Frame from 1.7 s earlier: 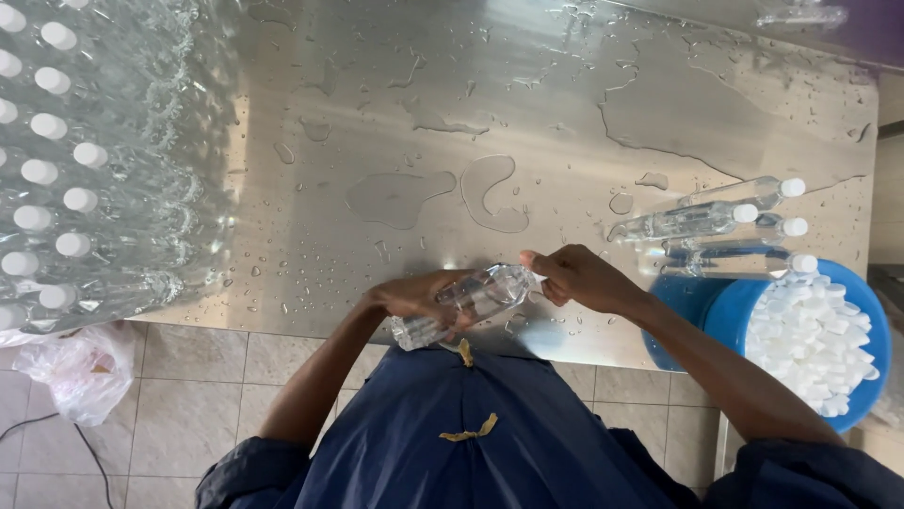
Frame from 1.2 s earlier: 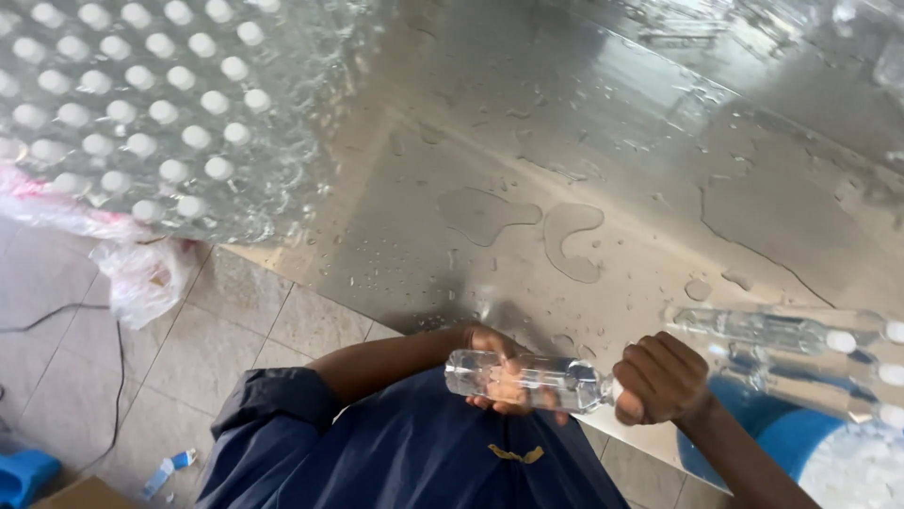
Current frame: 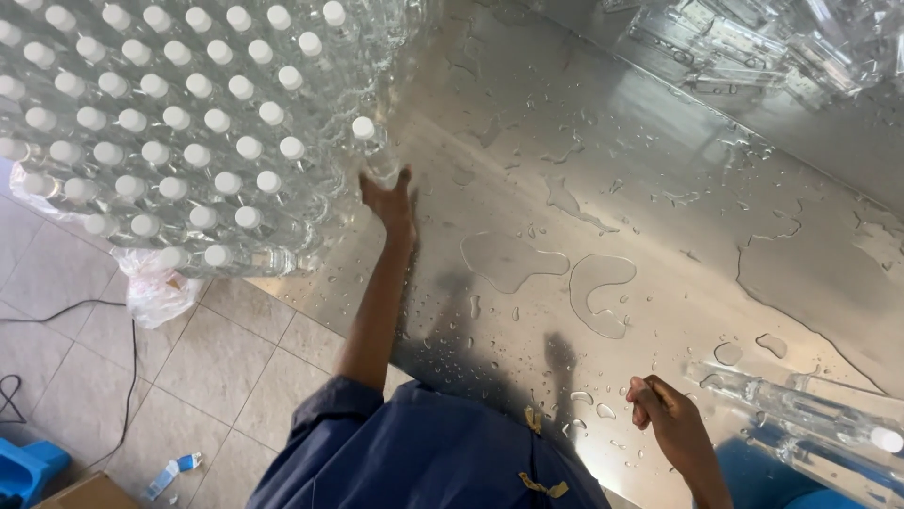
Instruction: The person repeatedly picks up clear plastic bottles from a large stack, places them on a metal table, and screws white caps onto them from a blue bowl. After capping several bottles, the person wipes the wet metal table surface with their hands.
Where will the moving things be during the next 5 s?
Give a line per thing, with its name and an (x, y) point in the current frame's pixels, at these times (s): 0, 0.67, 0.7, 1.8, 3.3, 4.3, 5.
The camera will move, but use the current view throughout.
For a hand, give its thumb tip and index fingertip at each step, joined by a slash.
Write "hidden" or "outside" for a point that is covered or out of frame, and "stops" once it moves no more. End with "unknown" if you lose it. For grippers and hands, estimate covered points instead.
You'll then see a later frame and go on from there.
clear plastic bottle with white cap: (374, 154) hidden hidden hidden hidden (327, 147) (327, 147)
clear plastic bottle with white cap: (798, 407) (798, 407) (798, 407) (631, 423) (563, 417) (550, 461) (500, 233)
left hand: (408, 167)/(371, 166) (363, 203)/(371, 184) (380, 211)/(389, 193) (622, 440)/(649, 411) (530, 397)/(554, 417) (513, 431)/(556, 482) (498, 257)/(483, 219)
right hand: (637, 384)/(633, 411) (745, 409)/(753, 410) (780, 423)/(786, 423) (739, 423)/(716, 406) (664, 435)/(639, 408) (648, 506)/(654, 468) (638, 342)/(620, 385)

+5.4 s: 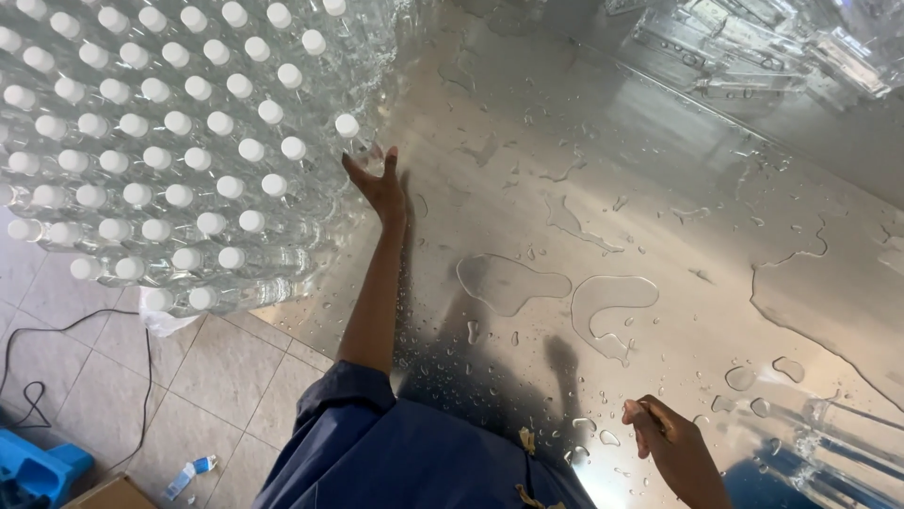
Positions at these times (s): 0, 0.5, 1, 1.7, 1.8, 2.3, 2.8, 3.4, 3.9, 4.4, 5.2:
clear plastic bottle with white cap: (362, 150) (331, 141) hidden hidden hidden hidden hidden hidden hidden hidden hidden
clear plastic bottle with white cap: (847, 423) (847, 423) (847, 423) (784, 416) (752, 428) (554, 379) (562, 387) (565, 437) (547, 480) (556, 351) (388, 144)
left hand: (392, 153)/(342, 157) (364, 160)/(362, 149) (503, 288)/(511, 265) (624, 431)/(614, 376) (651, 466)/(652, 390) (585, 396)/(581, 392) (598, 413)/(591, 401) (582, 482)/(596, 451) (544, 499)/outside (548, 370)/(566, 327) (411, 164)/(410, 164)
right hand: (632, 410)/(628, 437) (659, 431)/(651, 453) (656, 396)/(671, 382) (818, 437)/(847, 436) (781, 464)/(802, 449) (677, 438)/(678, 412) (658, 429)/(659, 403) (666, 443)/(669, 475) outside (668, 386)/(655, 445) (649, 412)/(638, 444)

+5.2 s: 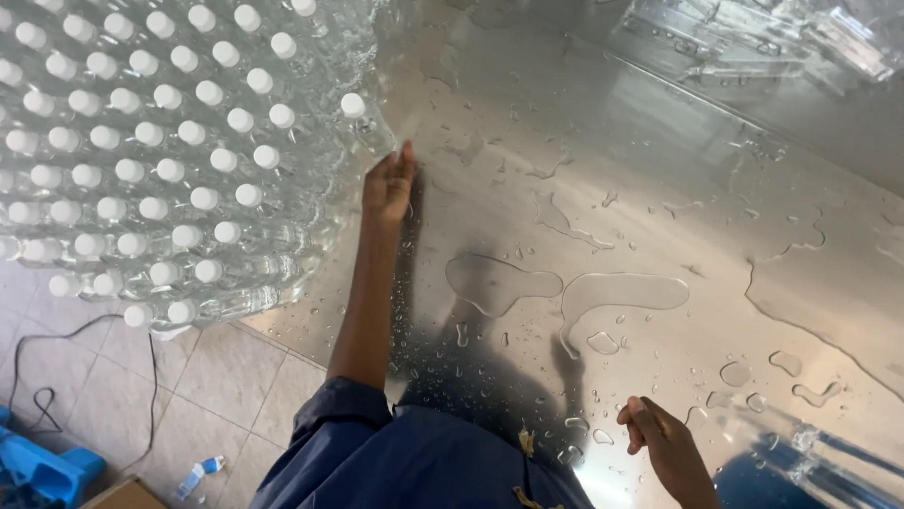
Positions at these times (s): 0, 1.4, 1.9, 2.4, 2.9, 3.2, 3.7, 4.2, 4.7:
clear plastic bottle with white cap: (836, 450) (770, 423) (563, 416) (528, 369) (530, 426) (528, 441) (570, 385) (418, 133) (382, 96)
left hand: (394, 154)/(394, 154) (588, 424)/(586, 381) (595, 463)/(606, 436) (557, 397)/(562, 391) (539, 476)/(572, 459) (528, 477)/(569, 463) (548, 421)/(568, 383) (451, 150)/(412, 124) (413, 99)/(358, 98)
right hand: (633, 402)/(622, 434) (836, 455)/(874, 467) (676, 435)/(675, 409) (623, 432)/(628, 409) (634, 472)/(631, 445) (624, 485)/(636, 474) (624, 398)/(641, 424) (665, 387)/(652, 421) (642, 400)/(639, 425)

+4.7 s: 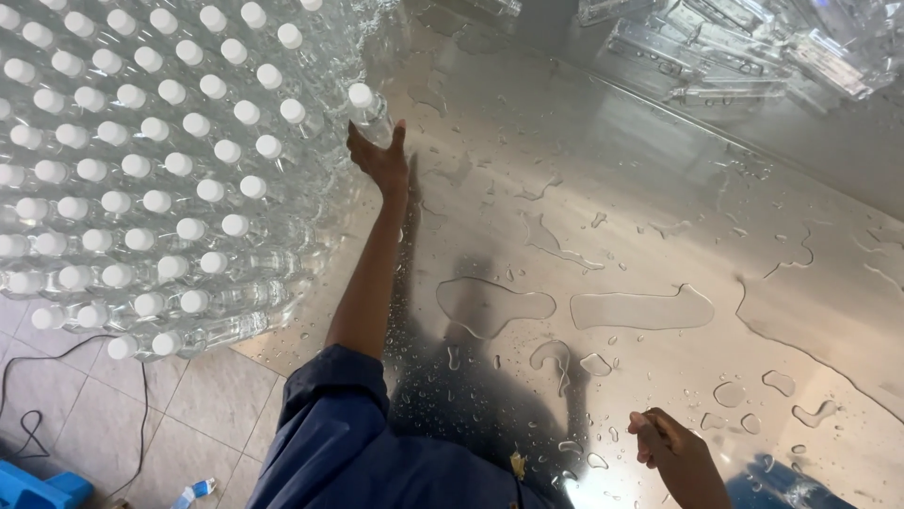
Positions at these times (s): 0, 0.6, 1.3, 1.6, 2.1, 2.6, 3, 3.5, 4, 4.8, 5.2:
clear plastic bottle with white cap: (371, 117) (337, 102) hidden hidden hidden hidden hidden hidden hidden hidden hidden
clear plastic bottle with white cap: (794, 491) (794, 491) (794, 491) (788, 475) (565, 431) (515, 361) (521, 368) (528, 383) (520, 417) (527, 427) (516, 405)
left hand: (402, 122)/(347, 122) (369, 125)/(366, 112) (547, 357)/(549, 318) (586, 435)/(581, 393) outside/(613, 462) (549, 418)/(546, 398) (557, 431)/(551, 404) (551, 460)/(560, 422) outside/(568, 442) (494, 484)/(540, 448) (487, 430)/(523, 414)
right hand: (637, 420)/(634, 445) (645, 442)/(636, 460) outside outside (705, 508)/(695, 489) (620, 453)/(621, 429) (615, 418)/(613, 392) (626, 425)/(612, 391) (620, 494)/(606, 454) (585, 480)/(605, 456) (579, 386)/(587, 410)

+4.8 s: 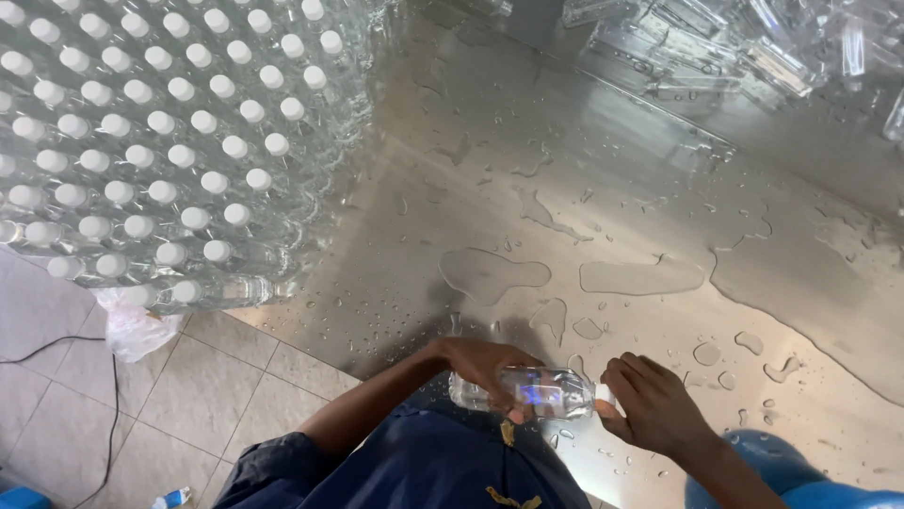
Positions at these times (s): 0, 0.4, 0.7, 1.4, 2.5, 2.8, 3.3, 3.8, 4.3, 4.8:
clear plastic bottle with white cap: (528, 393) (507, 353) (510, 226) hidden hidden hidden hidden hidden hidden hidden
left hand: (513, 412)/(550, 391) (504, 367)/(533, 359) (506, 240)/(520, 196) (399, 231)/(375, 207) (422, 294)/(394, 272) (404, 318)/(373, 298) (382, 329)/(347, 314) (325, 329)/(292, 311) (320, 306)/(297, 278) (396, 198)/(378, 175)
right hand: (596, 407)/(612, 391) (589, 321)/(595, 347) (556, 190)/(563, 213) unknown

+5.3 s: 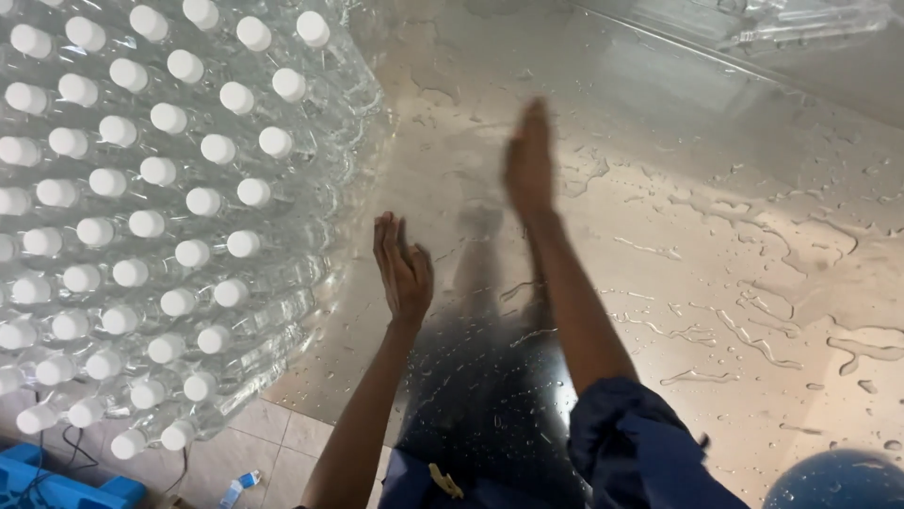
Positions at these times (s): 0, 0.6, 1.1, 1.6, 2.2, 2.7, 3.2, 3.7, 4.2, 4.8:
blue bowl of white caps: outside outside outside outside outside outside outside (623, 491) outside (518, 462)
left hand: (412, 246)/(394, 221) (417, 250)/(407, 223) (416, 254)/(405, 228) (413, 256)/(403, 234) (453, 281)/(427, 263) outside outside outside outside outside/(442, 484)
right hand: (528, 143)/(545, 107) outside (732, 113)/(790, 115) (554, 102)/(568, 72) (559, 337)/(561, 293) outside outside (894, 481)/(897, 450) (771, 467)/(800, 449) (655, 414)/(663, 371)

